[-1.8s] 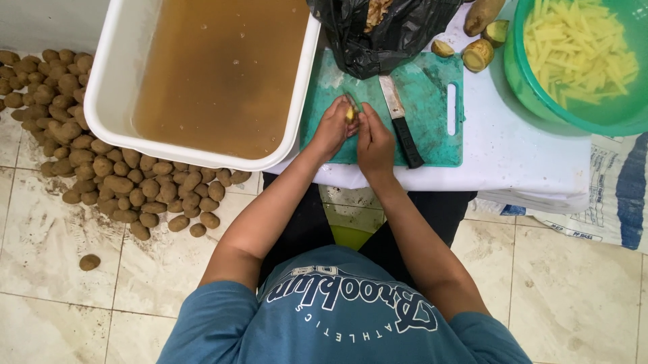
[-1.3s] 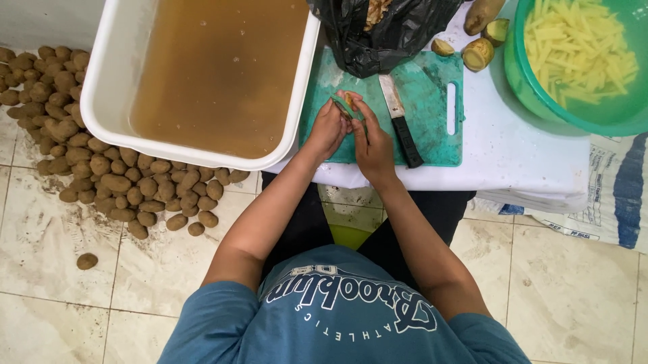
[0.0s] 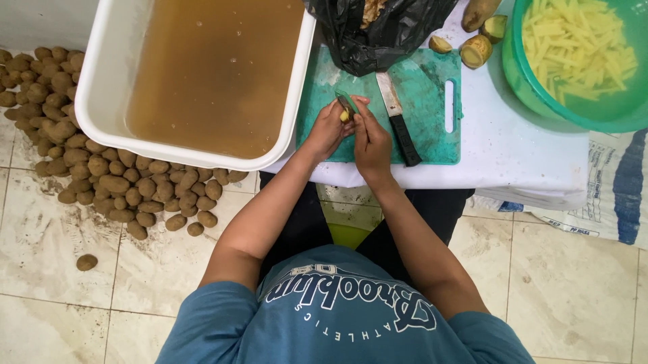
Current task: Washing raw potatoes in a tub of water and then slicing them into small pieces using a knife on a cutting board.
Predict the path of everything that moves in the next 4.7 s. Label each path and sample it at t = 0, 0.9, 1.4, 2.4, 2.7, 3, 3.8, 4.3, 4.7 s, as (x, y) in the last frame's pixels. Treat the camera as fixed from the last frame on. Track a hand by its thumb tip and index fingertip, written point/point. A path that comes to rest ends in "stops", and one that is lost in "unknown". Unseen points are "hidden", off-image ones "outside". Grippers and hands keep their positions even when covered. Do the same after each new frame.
small yellow potato piece: (345, 115) (347, 119) (352, 119) (337, 106) (335, 109) (333, 108) (341, 105) (343, 105) (342, 112)
green vegetable peeler: (349, 105) (349, 106) (357, 103) (374, 99) (370, 104) (376, 95) (350, 106) (357, 102) (390, 85)
left hand: (348, 96)/(356, 105) (349, 100)/(347, 111) (352, 99)/(355, 110) (330, 91)/(348, 93) (324, 92)/(342, 93) (319, 92)/(339, 92) (330, 94)/(340, 92) (351, 105)/(353, 105) (357, 109)/(356, 106)
right hand: (359, 119)/(356, 101) (360, 120)/(356, 99) (365, 117)/(363, 103) (368, 105)/(367, 109) (358, 124)/(370, 100) (364, 121)/(378, 96) (362, 111)/(355, 99) (369, 110)/(367, 96) (396, 101)/(395, 90)

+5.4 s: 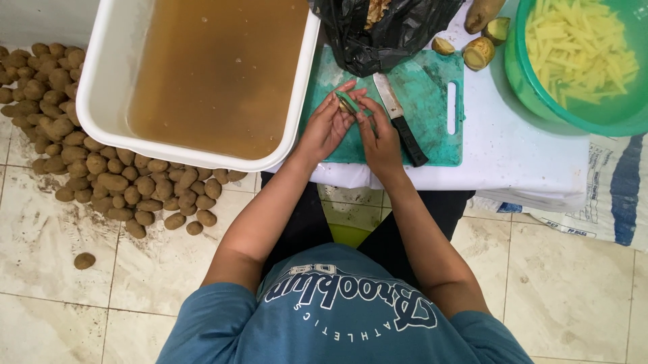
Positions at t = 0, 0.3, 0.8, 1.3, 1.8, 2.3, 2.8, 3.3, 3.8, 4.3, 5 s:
small yellow potato piece: (343, 106) (344, 107) (346, 105) (347, 105) (348, 114) (346, 104) (347, 115) (348, 106) (352, 114) stops
left hand: (336, 94)/(351, 81) (336, 93)/(351, 81) (340, 96)/(355, 83) (342, 98)/(356, 83) (345, 101)/(361, 87) (316, 84)/(358, 83) (313, 91)/(363, 93) (314, 88)/(364, 88) (333, 90)/(367, 85) (352, 129)/(350, 91) (353, 131)/(356, 88)
right hand: (362, 114)/(359, 96) (360, 115)/(355, 97) (362, 116)/(354, 99) (361, 118)/(355, 104) (362, 115)/(359, 101) (351, 124)/(349, 101) (358, 118)/(356, 103) (354, 120)/(351, 100) (368, 113)/(360, 98) (361, 120)/(359, 99) (368, 118)/(362, 103)

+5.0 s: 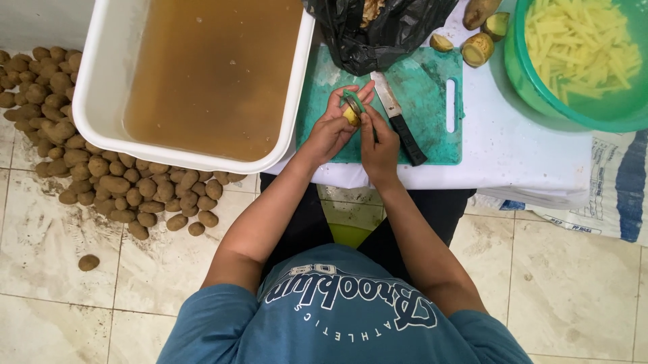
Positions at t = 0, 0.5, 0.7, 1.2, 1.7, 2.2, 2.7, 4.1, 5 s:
small yellow potato piece: (351, 115) (353, 116) (356, 115) (358, 113) (353, 108) (359, 114) (340, 106) (347, 110) (350, 112)
green vegetable peeler: (356, 104) (361, 103) (365, 106) (370, 111) (377, 97) (388, 111) (377, 99) (354, 105) (364, 108)
left hand: (351, 130)/(353, 87) (351, 133)/(352, 94) (357, 129)/(357, 98) (357, 119)/(362, 99) (358, 114)/(360, 92) (365, 122)/(368, 99) (330, 97)/(341, 82) (321, 100)/(346, 85) (329, 103)/(358, 91)
right hand: (366, 117)/(360, 103) (370, 113)/(360, 107) (375, 111)/(364, 106) (380, 111)/(365, 112) (389, 108)/(381, 101) (377, 104)/(376, 106) (369, 116)/(383, 101) (359, 112)/(355, 100) (356, 112)/(358, 107)

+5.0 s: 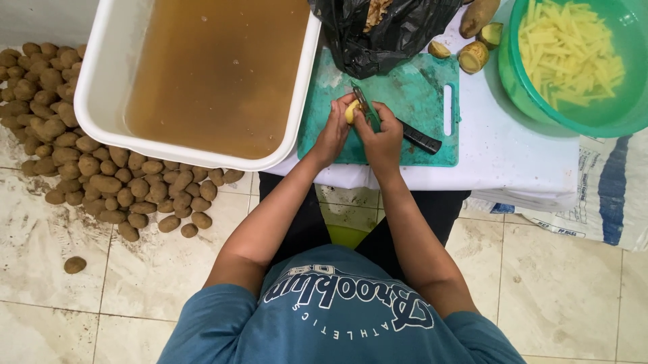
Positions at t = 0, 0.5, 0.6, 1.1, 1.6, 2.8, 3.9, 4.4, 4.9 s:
small yellow potato piece: (351, 111) (352, 113) (354, 114) (340, 104) (339, 104) (351, 115) stops
green vegetable peeler: (366, 107) (364, 110) (365, 109) (371, 108) (373, 111) (366, 111) (354, 114) stops
left hand: (330, 101)/(359, 90) (339, 103)/(363, 97) (344, 105)/(366, 100) (323, 92)/(346, 86) (327, 94)/(346, 86) (344, 109)/(355, 95) (337, 102)/(349, 109) stops
right hand: (357, 111)/(359, 106) (359, 115)/(360, 111) (363, 114)/(362, 110) (361, 127)/(370, 112) (364, 121)/(366, 121) (357, 120)/(369, 106) (365, 127)/(359, 111) (369, 128)/(363, 108) (362, 128)/(358, 111)

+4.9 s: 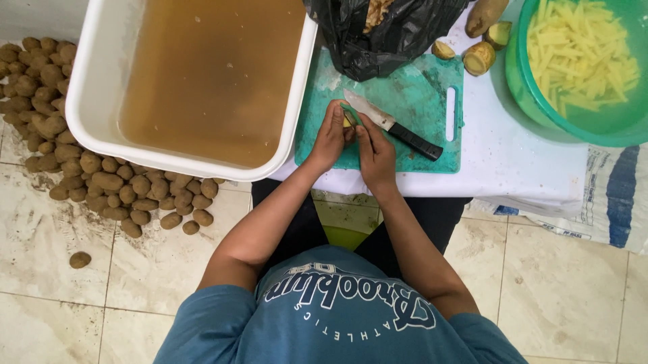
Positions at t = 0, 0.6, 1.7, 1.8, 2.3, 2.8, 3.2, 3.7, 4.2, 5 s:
right hand: (360, 131)/(356, 113) (369, 130)/(363, 117) (373, 125)/(367, 114) (368, 126)/(364, 109) (369, 127)/(366, 114) (374, 127)/(368, 115) (363, 130)/(360, 116) (366, 131)/(363, 116) (368, 126)/(365, 114) (371, 126)/(367, 110)

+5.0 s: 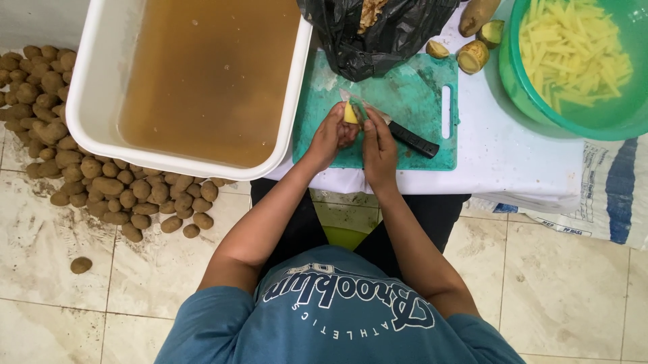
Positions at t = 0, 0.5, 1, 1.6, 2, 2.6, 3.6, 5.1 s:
left hand: (339, 104)/(358, 109) (345, 112)/(360, 108) (348, 117)/(363, 117) (346, 114)/(360, 110) (346, 114)/(361, 118) (340, 112)/(356, 117) (341, 115)/(355, 122) (340, 116)/(352, 124)

